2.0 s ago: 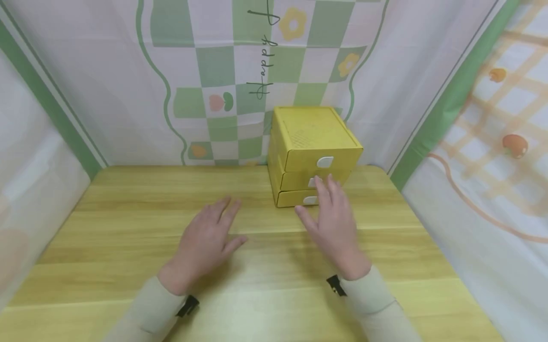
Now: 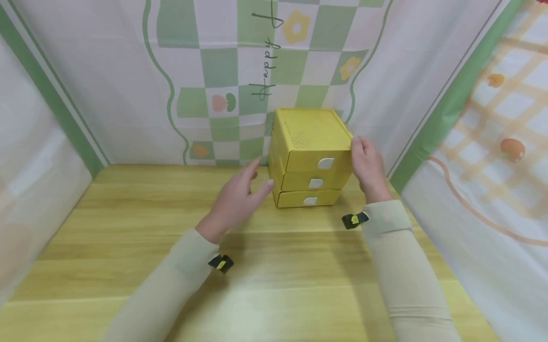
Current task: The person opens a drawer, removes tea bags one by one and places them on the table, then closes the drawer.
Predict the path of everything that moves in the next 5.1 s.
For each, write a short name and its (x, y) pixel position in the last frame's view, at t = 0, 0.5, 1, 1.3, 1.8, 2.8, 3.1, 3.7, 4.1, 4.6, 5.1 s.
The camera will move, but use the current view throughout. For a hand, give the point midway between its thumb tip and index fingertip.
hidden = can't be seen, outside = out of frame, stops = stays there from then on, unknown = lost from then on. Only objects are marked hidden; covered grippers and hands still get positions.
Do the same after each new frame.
yellow three-drawer cabinet: (313, 156) (313, 156) (310, 157) (309, 158) (303, 158) (288, 160) (282, 160) (266, 159) (258, 159) (252, 157) (251, 156)
yellow drawer with white handle: (323, 161) (323, 161) (318, 163) (316, 163) (309, 165) (291, 168) (284, 169) (268, 169) (258, 168) (253, 165) (251, 165)
left hand: (278, 167) (289, 139) (300, 135) (297, 136) (290, 138) (271, 141) (264, 141) (247, 141) (237, 140) (232, 138) (230, 137)
right hand: (366, 140) (366, 146) (362, 146) (362, 143) (356, 144) (339, 144) (333, 144) (316, 147) (308, 143) (304, 143) (303, 143)

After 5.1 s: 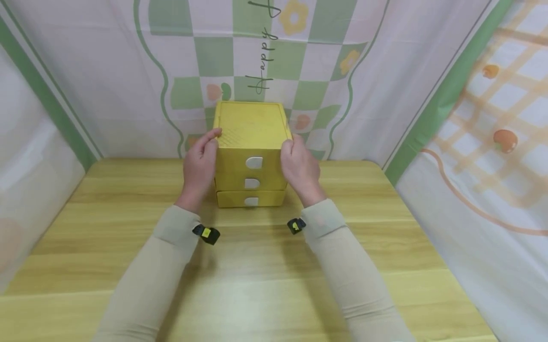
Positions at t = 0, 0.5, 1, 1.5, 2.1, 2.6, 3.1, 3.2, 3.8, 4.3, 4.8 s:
right hand: (302, 138) (301, 136) (300, 136) (300, 131) (275, 141) (260, 155) (259, 159) (259, 159) (261, 162) (261, 167) (261, 171)

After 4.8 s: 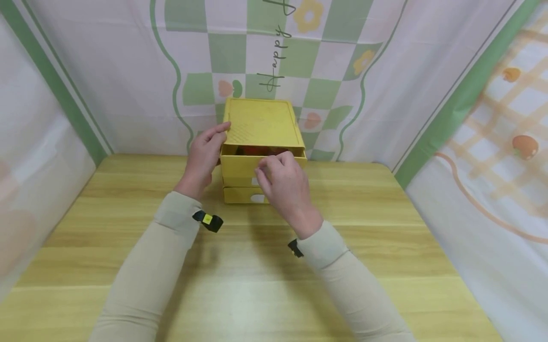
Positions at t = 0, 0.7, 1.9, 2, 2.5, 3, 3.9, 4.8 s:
yellow drawer with white handle: (262, 163) (261, 166) (262, 171) (262, 171) (263, 173) (263, 174) (266, 178) (266, 183)
left hand: (237, 128) (237, 128) (238, 127) (238, 127) (243, 126) (247, 132) stops
right hand: (271, 169) (270, 173) (271, 183) (271, 184) (272, 187) (272, 188) (274, 198) (273, 208)

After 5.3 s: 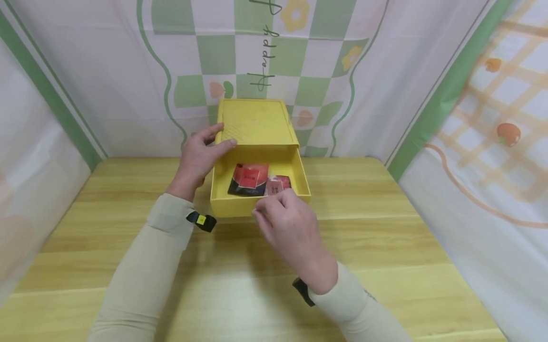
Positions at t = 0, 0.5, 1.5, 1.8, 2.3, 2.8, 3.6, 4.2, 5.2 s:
right hand: (268, 210) (268, 214) (270, 217) (270, 217) (270, 217) (278, 206) (291, 162) (277, 170) (268, 178)

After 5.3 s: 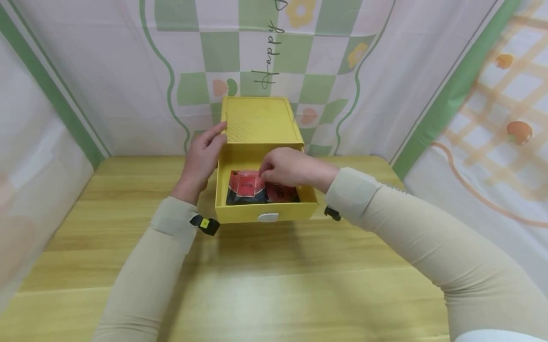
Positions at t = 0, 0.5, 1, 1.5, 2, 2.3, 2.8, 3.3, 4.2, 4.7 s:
red and black tea bag: (246, 187) (244, 188) (242, 188) (238, 187) (237, 186) (245, 179) (263, 167) (295, 149) (331, 146) (322, 164)
right hand: (272, 177) (268, 178) (264, 178) (259, 177) (254, 179) (261, 171) (280, 155) (314, 139) (348, 141) (335, 160)

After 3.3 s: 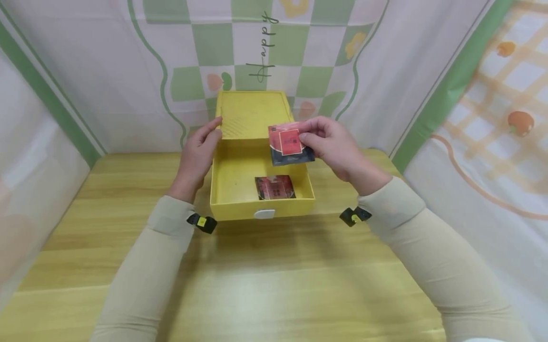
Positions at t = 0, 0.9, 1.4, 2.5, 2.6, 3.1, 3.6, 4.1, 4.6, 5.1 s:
red and black tea bag: (290, 143) (329, 140) (320, 159) (313, 178) (313, 179) (314, 180) stops
right hand: (310, 133) (346, 135) (333, 155) (325, 176) (325, 177) (328, 181) (329, 183) (330, 183) (332, 176) (335, 154)

